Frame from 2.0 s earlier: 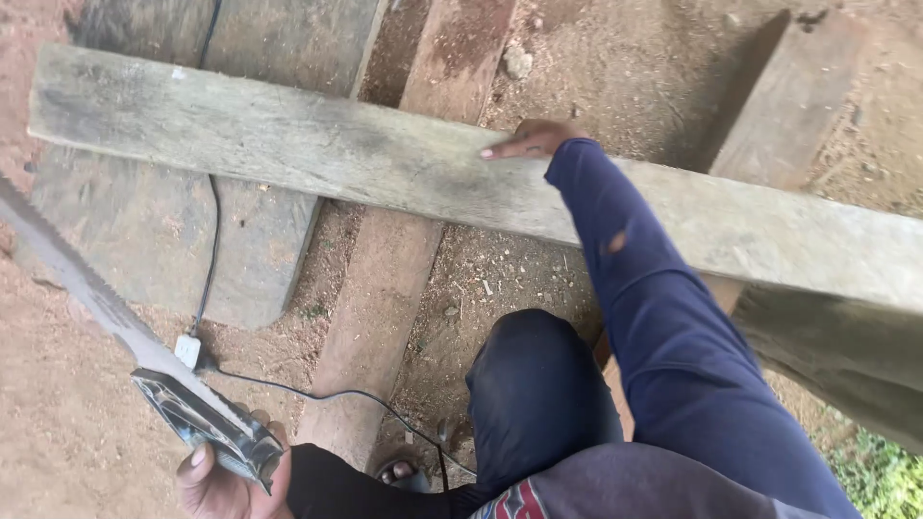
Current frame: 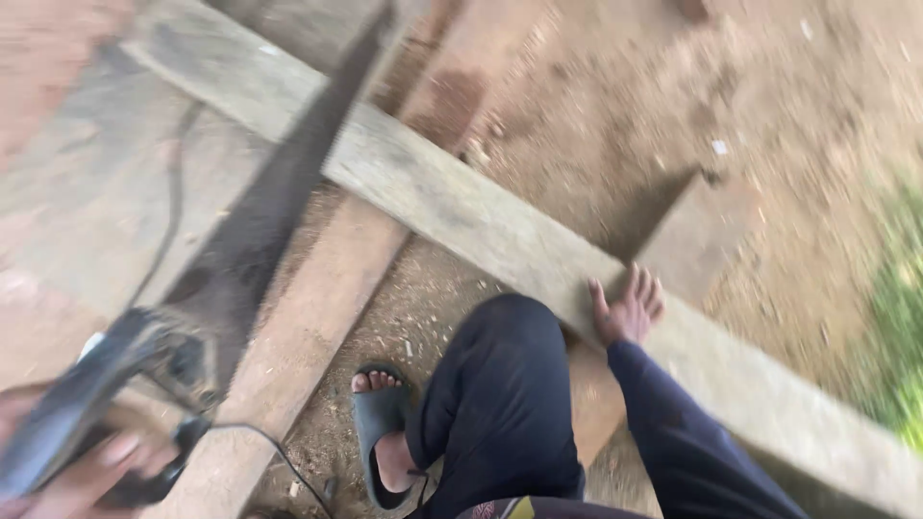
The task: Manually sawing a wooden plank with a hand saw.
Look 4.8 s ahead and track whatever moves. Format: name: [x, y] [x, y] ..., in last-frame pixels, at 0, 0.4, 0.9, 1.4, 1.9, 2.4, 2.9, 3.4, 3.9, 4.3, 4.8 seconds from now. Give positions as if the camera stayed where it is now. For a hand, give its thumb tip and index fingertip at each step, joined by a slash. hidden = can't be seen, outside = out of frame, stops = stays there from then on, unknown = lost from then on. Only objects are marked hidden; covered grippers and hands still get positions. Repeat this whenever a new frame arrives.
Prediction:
hand saw with dark handle: [238, 267] [240, 351] [211, 345] [183, 339] [203, 285] [201, 225] [239, 216] [362, 241] [358, 240] [356, 263] [430, 295]
left hand: [131, 442]/[122, 426] [148, 508]/[113, 475] unknown
right hand: [596, 283]/[641, 264] [630, 356]/[682, 342] [609, 314]/[645, 286] [618, 364]/[656, 339] [565, 306]/[596, 272] [508, 190]/[539, 180] [479, 197]/[516, 211] [521, 208]/[542, 202] [489, 198]/[522, 224] [512, 211]/[536, 228] [548, 208]/[553, 226]

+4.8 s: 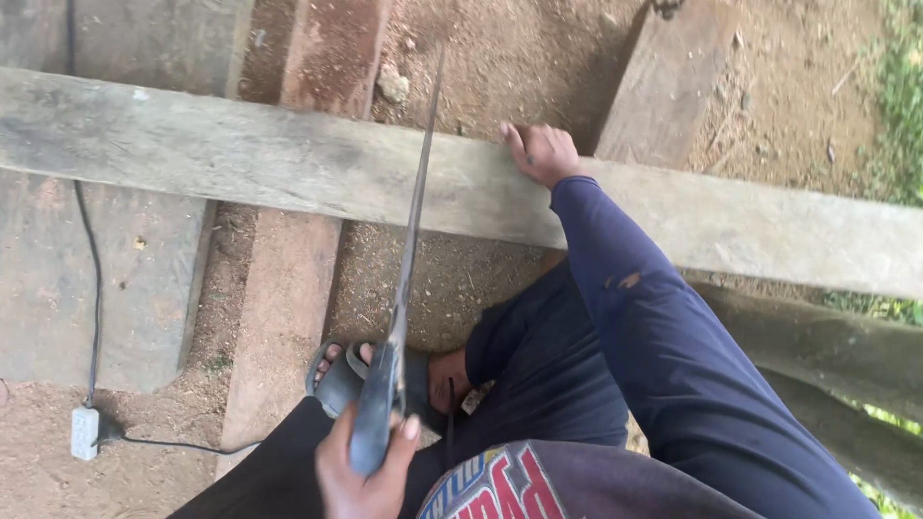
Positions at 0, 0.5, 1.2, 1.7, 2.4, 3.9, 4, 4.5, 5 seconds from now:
hand saw with dark handle: [408, 267] [452, 237] [464, 227] [469, 220] [471, 220] [466, 235] stops
left hand: [411, 423]/[395, 422] [467, 333]/[448, 337] [476, 328]/[457, 334] [488, 335]/[470, 329] [490, 341]/[469, 332] [472, 356]/[458, 354] [473, 353]/[460, 351] [472, 356]/[459, 357] [469, 350]/[455, 349]
right hand: [502, 128]/[515, 145] [484, 116]/[493, 136] [482, 117]/[492, 136] [484, 121]/[497, 138] stops

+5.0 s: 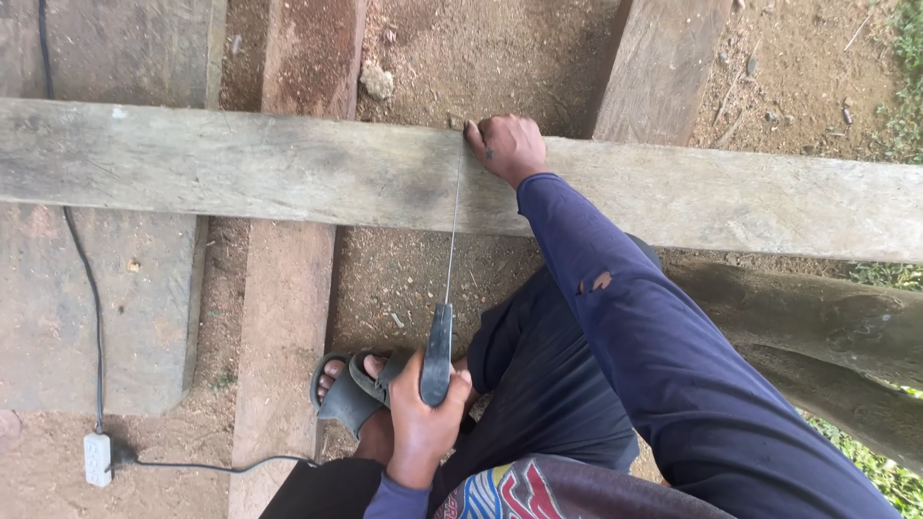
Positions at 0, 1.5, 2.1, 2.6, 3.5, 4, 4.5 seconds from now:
hand saw with dark handle: [451, 252] [454, 244] [453, 261] [453, 265] [453, 215] [447, 266] [457, 169]
left hand: [464, 368]/[450, 367] [468, 350]/[455, 352] [469, 375]/[457, 373] [469, 375]/[457, 375] [468, 311]/[455, 317] [462, 384]/[450, 382] [469, 265]/[458, 270]
right hand: [467, 125]/[486, 147] [485, 129]/[524, 157] stops

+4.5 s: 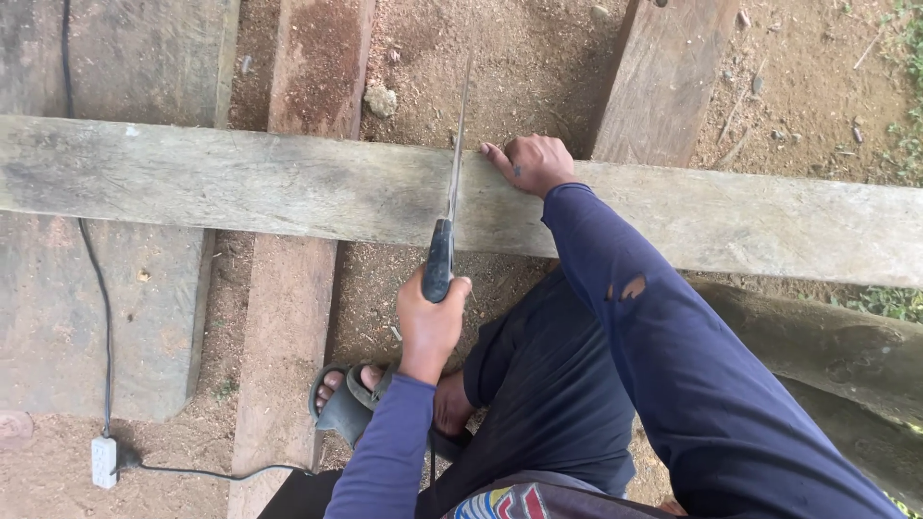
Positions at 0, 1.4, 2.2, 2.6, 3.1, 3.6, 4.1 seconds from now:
hand saw with dark handle: [453, 190] [448, 234] [452, 219] [447, 252] [454, 301] [445, 302] [449, 230]
left hand: [464, 284]/[453, 289] [460, 348]/[448, 353] [462, 320]/[450, 326] [456, 373]/[446, 377] [473, 427]/[455, 418] [448, 441]/[421, 384] [451, 339]/[425, 303]

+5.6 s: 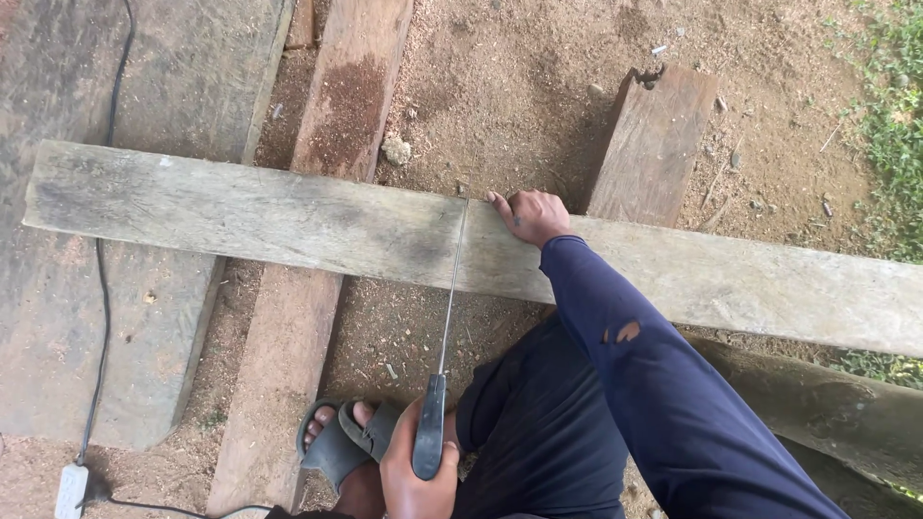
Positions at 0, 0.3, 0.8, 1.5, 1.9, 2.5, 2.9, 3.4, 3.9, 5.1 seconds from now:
hand saw with dark handle: [447, 324] [467, 235] [463, 239] [451, 320] [461, 231] [450, 308] [467, 218] [453, 306] [469, 217] [462, 263]
left hand: [449, 434]/[423, 390] [471, 328]/[453, 300] [469, 310]/[452, 280] [451, 437]/[426, 395] [462, 316]/[447, 289] [448, 428]/[423, 389] [468, 286]/[456, 266] [451, 431]/[425, 393] [470, 284]/[456, 265] [458, 370]/[435, 341]

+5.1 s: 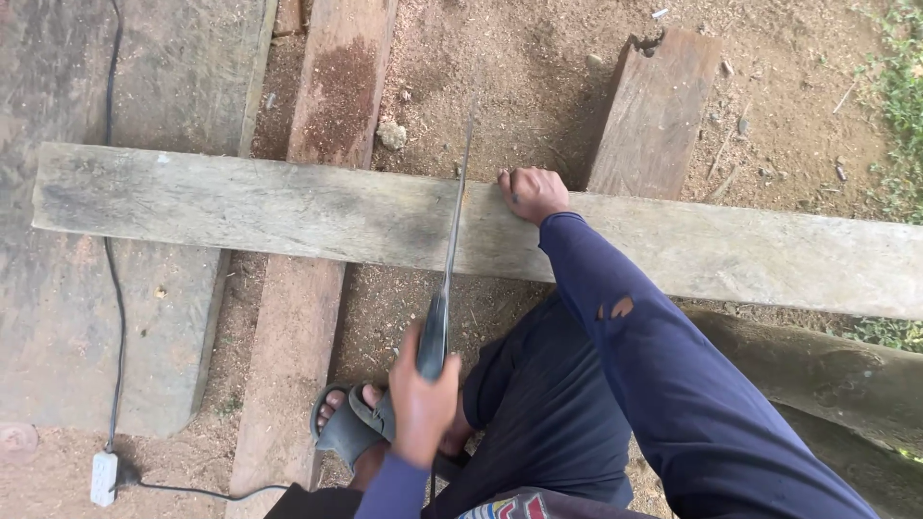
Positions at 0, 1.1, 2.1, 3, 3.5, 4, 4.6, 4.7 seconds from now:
hand saw with dark handle: [453, 245] [449, 281] [460, 177] [454, 264] [462, 190] [447, 289] [458, 230] [453, 277]
left hand: [453, 353]/[429, 324] [450, 398]/[427, 363] [465, 251]/[452, 230] [456, 380]/[432, 348] [464, 268]/[450, 245] [452, 401]/[426, 365] [460, 332]/[434, 303] [454, 393]/[426, 359]

